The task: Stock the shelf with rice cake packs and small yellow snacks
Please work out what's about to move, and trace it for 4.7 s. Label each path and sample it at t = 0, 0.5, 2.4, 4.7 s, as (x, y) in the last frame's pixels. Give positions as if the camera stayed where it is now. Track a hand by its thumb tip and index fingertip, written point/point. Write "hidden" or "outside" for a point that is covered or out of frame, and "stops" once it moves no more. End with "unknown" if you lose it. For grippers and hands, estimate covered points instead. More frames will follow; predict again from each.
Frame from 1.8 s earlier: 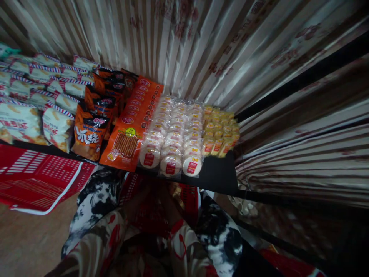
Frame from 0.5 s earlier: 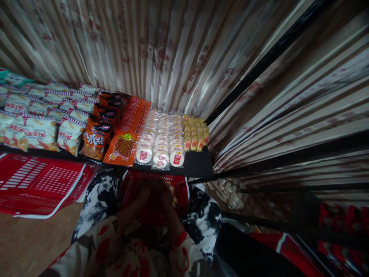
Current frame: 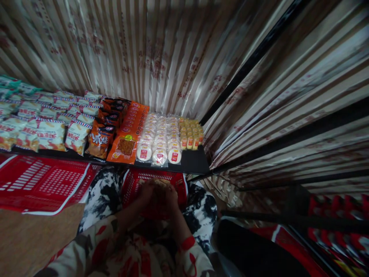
small yellow snack pack with red label: (163, 183) (165, 186) (174, 185) (200, 158)
left hand: (156, 186)/(158, 183) (157, 185)/(157, 180) (174, 193)/(172, 183) (201, 160)/(204, 161)
right hand: (166, 187)/(164, 183) (169, 189)/(170, 186) (180, 183)/(179, 176) unknown

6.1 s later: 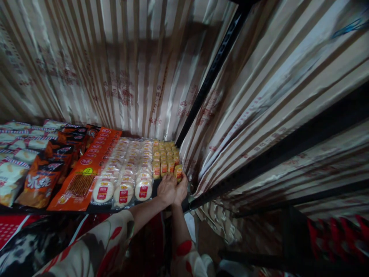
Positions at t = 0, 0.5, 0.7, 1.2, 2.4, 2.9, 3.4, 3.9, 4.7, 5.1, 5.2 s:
left hand: (174, 182)/(176, 179) (170, 182)/(174, 176) (169, 182)/(173, 176) (169, 182)/(173, 176) (173, 184)/(176, 179) (163, 231)/(166, 219) (124, 257)/(134, 245) (116, 210)/(123, 193) (129, 193)/(133, 180) (130, 194)/(135, 181) (132, 195)/(137, 182)
right hand: (177, 180)/(181, 172) (178, 175)/(181, 170) (177, 174)/(180, 169) (176, 173)/(176, 168) (178, 178)/(178, 172) (164, 215)/(162, 206) (130, 238)/(123, 230) (134, 195)/(141, 180) (135, 186)/(139, 174) (136, 187)/(140, 175) (138, 187)/(142, 175)

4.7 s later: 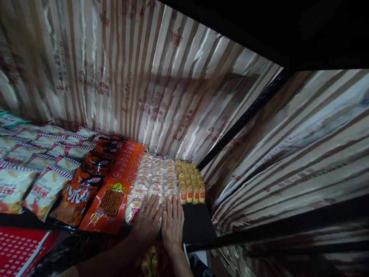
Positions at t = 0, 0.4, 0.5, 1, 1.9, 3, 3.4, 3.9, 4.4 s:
left hand: (161, 219)/(163, 204) (162, 221)/(165, 206) (164, 222)/(168, 207) (167, 227)/(171, 213) (168, 234)/(171, 220) (168, 232)/(172, 219) (167, 232)/(172, 218) (168, 230)/(173, 216) (168, 229)/(175, 216)
right hand: (164, 211)/(167, 197) (165, 212)/(168, 198) (166, 213)/(170, 198) (172, 215)/(176, 199) (151, 175)/(152, 167) (151, 165)/(154, 160) (172, 164)/(176, 160) stops

